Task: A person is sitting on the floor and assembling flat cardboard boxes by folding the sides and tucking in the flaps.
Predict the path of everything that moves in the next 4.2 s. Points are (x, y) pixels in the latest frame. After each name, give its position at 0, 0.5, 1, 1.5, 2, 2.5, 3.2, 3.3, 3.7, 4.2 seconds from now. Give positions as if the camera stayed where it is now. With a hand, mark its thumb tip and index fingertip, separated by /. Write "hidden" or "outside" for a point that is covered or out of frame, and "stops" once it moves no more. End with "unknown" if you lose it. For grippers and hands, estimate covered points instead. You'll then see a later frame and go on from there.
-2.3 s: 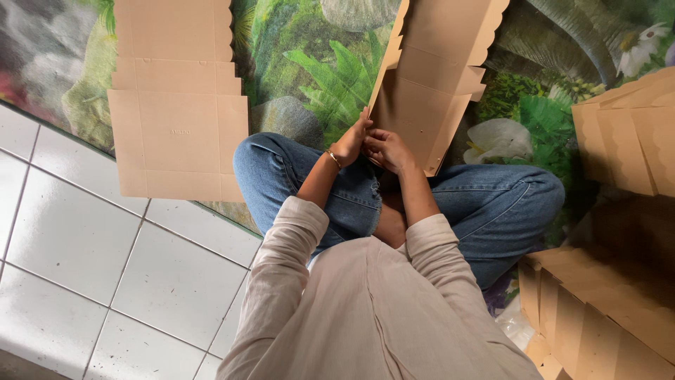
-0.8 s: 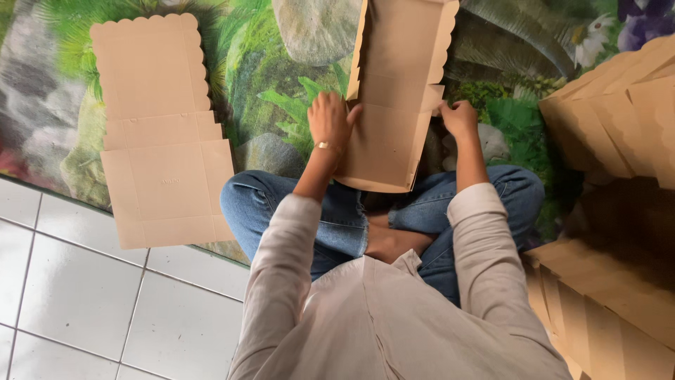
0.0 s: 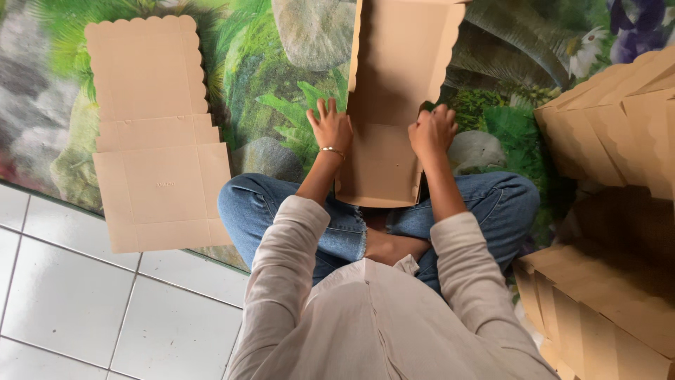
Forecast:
brown cardboard box with scalloped lid: (392, 103) (387, 146) (394, 117) (396, 115) (392, 115) (390, 111) (391, 109) stops
left hand: (344, 119)/(342, 127) (343, 126)/(342, 125) (350, 104)/(347, 103) (354, 108)/(339, 93) (426, 134)/(416, 136) (429, 131)/(418, 139) (428, 128)/(418, 133) stops
right hand: (416, 125)/(423, 126) (417, 143)/(433, 141) (428, 114)/(423, 119) (420, 109)/(424, 115) (424, 143)/(426, 138) (425, 137)/(428, 140) (423, 134)/(426, 135) stops

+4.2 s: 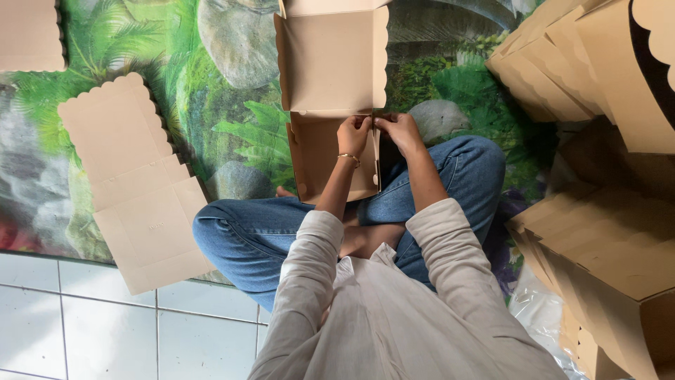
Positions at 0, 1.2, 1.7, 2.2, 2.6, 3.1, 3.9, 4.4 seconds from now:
brown cardboard box with scalloped lid: (333, 103) (332, 101) (313, 95) (322, 97) (323, 97) (316, 101) stops
left hand: (371, 118)/(367, 119) (348, 129)/(348, 126) (283, 134)/(279, 133) (289, 133)/(292, 138) (295, 132)/(295, 135) (298, 129)/(298, 133) stops
right hand: (370, 119)/(376, 117) (369, 118)/(375, 118) (282, 123)/(293, 122) (281, 133)/(285, 131) (284, 134)/(287, 133) (269, 141)/(274, 139) (272, 135)/(272, 140) (271, 140)/(273, 140)

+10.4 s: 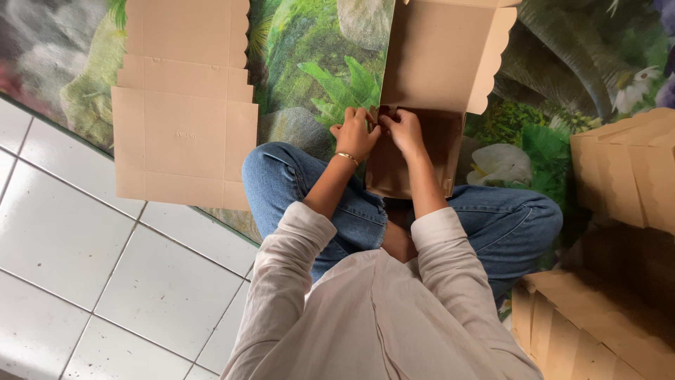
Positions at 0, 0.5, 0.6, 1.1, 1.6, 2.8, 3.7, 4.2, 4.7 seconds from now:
brown cardboard box with scalloped lid: (426, 100) (426, 101) (427, 101) (426, 100) (430, 100) (427, 99) (425, 99) (398, 178) (364, 232)
left hand: (379, 130)/(369, 124) (375, 127)/(371, 124) (376, 126)/(370, 123) (377, 114)/(371, 112) (378, 115)/(375, 115) (386, 107)/(374, 89) (372, 122)/(378, 98) (335, 164)/(345, 144) (490, 222)/(535, 223)
right hand: (381, 117)/(381, 118) (377, 115)/(378, 118) (377, 115)/(379, 117) (379, 116)/(380, 116) (384, 113)/(384, 117) (380, 113)/(379, 119) (445, 138)/(461, 131) (531, 152)/(513, 153) (472, 219)/(456, 207)

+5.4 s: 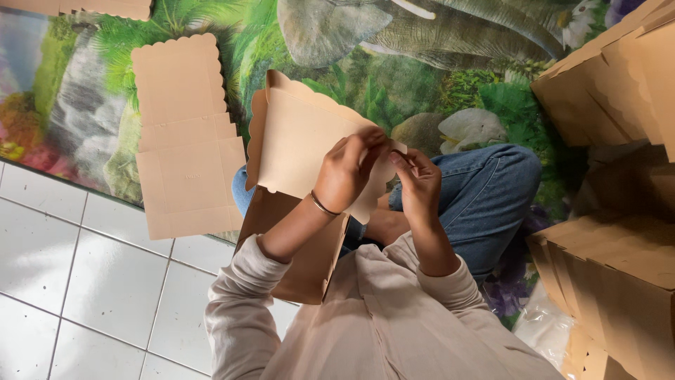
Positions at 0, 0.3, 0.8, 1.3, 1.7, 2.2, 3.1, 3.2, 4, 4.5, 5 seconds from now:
brown cardboard box with scalloped lid: (308, 188) (305, 191) (308, 190) (310, 187) (313, 185) (313, 185) (315, 185) (314, 186) (318, 188) (323, 184) (348, 178)
left hand: (384, 144)/(380, 141) (379, 153)/(380, 156) (392, 163)/(390, 162) (389, 161)/(388, 158) (392, 155)/(389, 154) (392, 155)/(389, 158) (389, 155)/(391, 152) (392, 156)/(394, 151) (397, 156)/(399, 152) (400, 157)/(409, 161) (380, 135)/(373, 128)
right hand: (393, 156)/(392, 156) (398, 156)/(397, 154) (394, 163)/(395, 161) (394, 159)/(394, 159) (396, 156)/(394, 158) (394, 158)/(394, 159) (396, 163)/(398, 162) (399, 161)/(402, 160) (405, 161)/(405, 159) (403, 169)/(406, 169) (434, 126)/(439, 139)

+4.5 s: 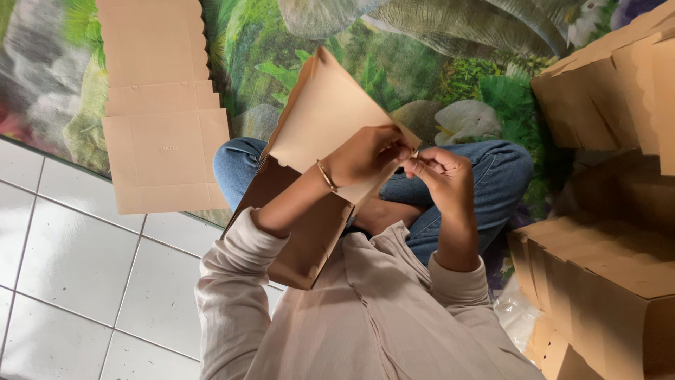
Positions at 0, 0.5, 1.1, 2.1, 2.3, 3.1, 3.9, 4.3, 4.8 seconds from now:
brown cardboard box with scalloped lid: (319, 171) (343, 165) (381, 166) (372, 165) (371, 166) (364, 166) stops
left hand: (404, 149)/(413, 155) (388, 124)/(381, 116) (344, 110)/(334, 69) (328, 102)/(327, 99) (326, 101)/(329, 101) (332, 112)/(334, 112) (332, 115)/(335, 116) stops
right hand: (404, 162)/(407, 162) (440, 118)/(444, 133) (351, 111)/(359, 101) (349, 109)/(352, 109) (350, 109)/(353, 109) (355, 115)/(356, 114) (364, 115)/(360, 118) (355, 117)/(357, 117) (359, 118)/(363, 117)

